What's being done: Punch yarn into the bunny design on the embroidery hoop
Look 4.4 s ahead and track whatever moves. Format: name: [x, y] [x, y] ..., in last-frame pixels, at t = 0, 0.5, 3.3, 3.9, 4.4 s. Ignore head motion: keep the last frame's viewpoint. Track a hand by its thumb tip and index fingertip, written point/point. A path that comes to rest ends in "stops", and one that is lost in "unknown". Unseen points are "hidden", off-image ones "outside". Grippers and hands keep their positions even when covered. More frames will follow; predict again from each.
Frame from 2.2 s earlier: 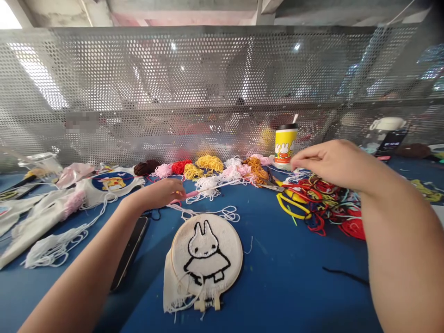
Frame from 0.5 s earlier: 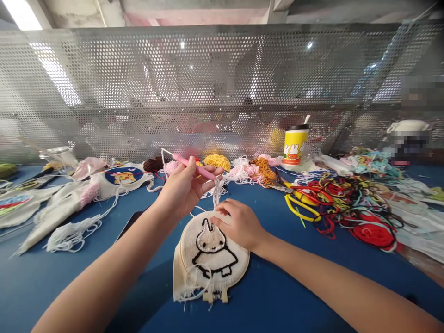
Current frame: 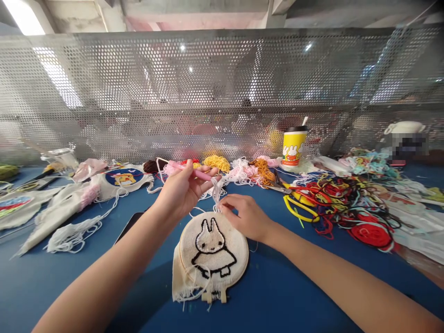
pink punch needle: [192, 171] [178, 168] [200, 168] [242, 209] [223, 188]
long white yarn strand: [217, 196] [204, 203] [232, 210] [256, 222] [242, 215]
left hand: [190, 161]/[200, 166] [178, 160]/[180, 166] [210, 171]/[206, 170] [253, 209]/[252, 209] [225, 178]/[224, 184]
right hand: [223, 207]/[219, 213] [269, 194]/[270, 202] [276, 186]/[266, 181] [250, 199]/[248, 204] [242, 192]/[240, 200]

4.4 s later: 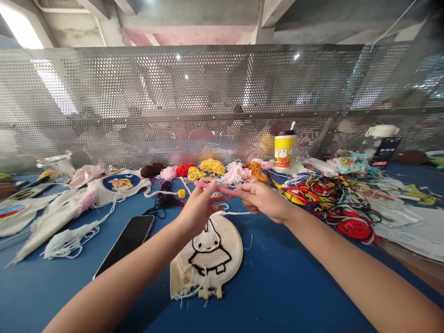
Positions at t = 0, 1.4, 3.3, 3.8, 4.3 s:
pink punch needle: [216, 189] hidden [218, 171] [220, 184] [222, 190]
long white yarn strand: [234, 213] [262, 214] [239, 183] [248, 181] [248, 180]
left hand: [218, 180]/[218, 185] [200, 200]/[202, 202] [212, 209]/[215, 207] [208, 209]/[211, 207] [208, 209]/[211, 206]

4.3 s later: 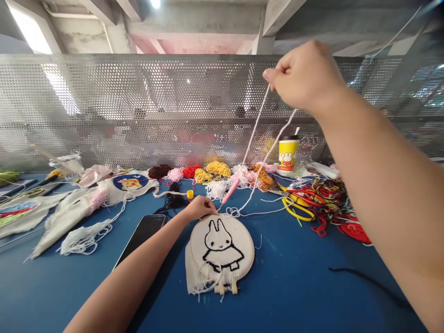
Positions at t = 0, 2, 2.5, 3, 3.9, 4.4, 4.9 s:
pink punch needle: [231, 191] [215, 170] [214, 170] [226, 169] [243, 174] [244, 173] [237, 167]
long white yarn strand: [257, 181] [260, 208] [261, 209] [259, 210] [266, 213] [271, 212] [267, 215]
thick yellow yarn piece: [298, 207] hidden hidden outside hidden hidden hidden
left hand: [218, 209]/[220, 207] [207, 186]/[211, 186] [207, 186]/[211, 185] [212, 186]/[216, 185] [217, 182]/[212, 183] [218, 184]/[218, 188] [211, 178]/[214, 177]

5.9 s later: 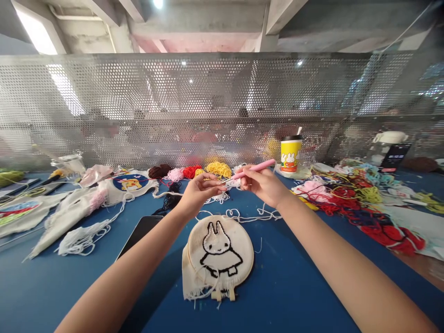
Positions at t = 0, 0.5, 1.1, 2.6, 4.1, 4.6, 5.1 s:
pink punch needle: [254, 169] [251, 172] [240, 172] [249, 178] [272, 235] [274, 270] [268, 277]
embroidery hoop with bunny design: [220, 253] [220, 253] [220, 253] [220, 253] [225, 255] [232, 261] [231, 262]
long white yarn strand: [257, 216] [255, 214] [257, 214] [249, 218] [283, 218] [273, 219] [269, 217]
left hand: [222, 190]/[217, 180] [222, 185]/[216, 182] [217, 184]/[210, 181] [218, 191]/[217, 185] [202, 240]/[196, 244] [211, 244]/[207, 243] [219, 272]/[213, 232]
right hand: [243, 170]/[239, 175] [238, 176]/[238, 176] [261, 156]/[250, 164] [236, 177]/[234, 182] [246, 226]/[245, 222] [259, 272]/[244, 247] [250, 271]/[244, 263]

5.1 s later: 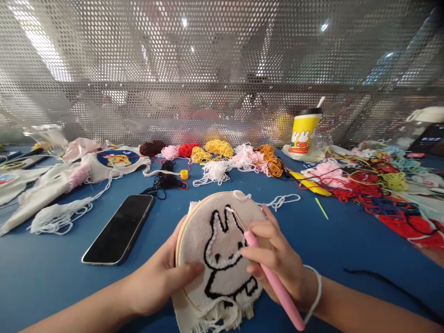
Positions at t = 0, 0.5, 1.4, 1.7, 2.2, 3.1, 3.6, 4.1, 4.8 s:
pink punch needle: [272, 277] [257, 267] [262, 271] [256, 272] [258, 282] [276, 292] [274, 274] [271, 269] [271, 269]
embroidery hoop with bunny design: [225, 255] [219, 265] [221, 263] [216, 272] [215, 276] [222, 304] [224, 303] [222, 283] [223, 279]
long white yarn strand: [279, 202] [273, 204] [272, 203] [272, 205] [269, 206] [264, 214] [269, 211] [264, 208] [264, 208]
left hand: [207, 268]/[205, 216] [204, 252]/[210, 224] [205, 245]/[202, 231] [203, 227]/[204, 225] [200, 232]/[204, 228] [210, 252]/[214, 234] [207, 253]/[214, 264] [214, 266]/[218, 279] [212, 261]/[219, 274]
right hand: [249, 266]/[241, 258] [242, 254]/[231, 249] [249, 255]/[232, 249] [246, 259]/[228, 251] [242, 275]/[227, 249] [242, 270]/[231, 260] [236, 266]/[234, 264] [235, 273]/[235, 271] [237, 279]/[234, 269]

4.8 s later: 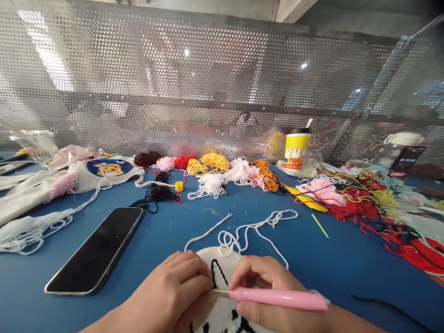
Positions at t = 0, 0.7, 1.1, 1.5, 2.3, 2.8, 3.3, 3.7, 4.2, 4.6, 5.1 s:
pink punch needle: [276, 298] [280, 318] [271, 315] [269, 319] [253, 322] [253, 320] [261, 325] [287, 327] [280, 324] [293, 301] [282, 318]
embroidery hoop with bunny design: [221, 313] outside [214, 321] [215, 319] [218, 302] [218, 301] [217, 306] [218, 307] [215, 312] [214, 313] [218, 318]
long white yarn strand: [265, 223] [259, 229] [258, 227] [261, 226] [266, 227] [265, 228] [264, 229] [267, 231] [272, 233] stops
left hand: [207, 288]/[215, 305] [195, 265]/[181, 283] [193, 257]/[183, 272] [194, 259]/[181, 272] [187, 261]/[181, 269] [187, 260]/[180, 267] [188, 263]/[181, 268] [187, 260]/[181, 267] [185, 263]/[177, 270] [185, 263]/[176, 273] [184, 287]/[178, 290]
right hand: [238, 312]/[234, 299] [241, 293]/[224, 281] [250, 304]/[237, 289] [259, 310]/[252, 306] [254, 330]/[233, 303] [250, 318]/[228, 302] [248, 307]/[230, 290] [225, 299]/[216, 284] [225, 294]/[223, 289] [218, 291]/[234, 280] [219, 275]/[234, 297]

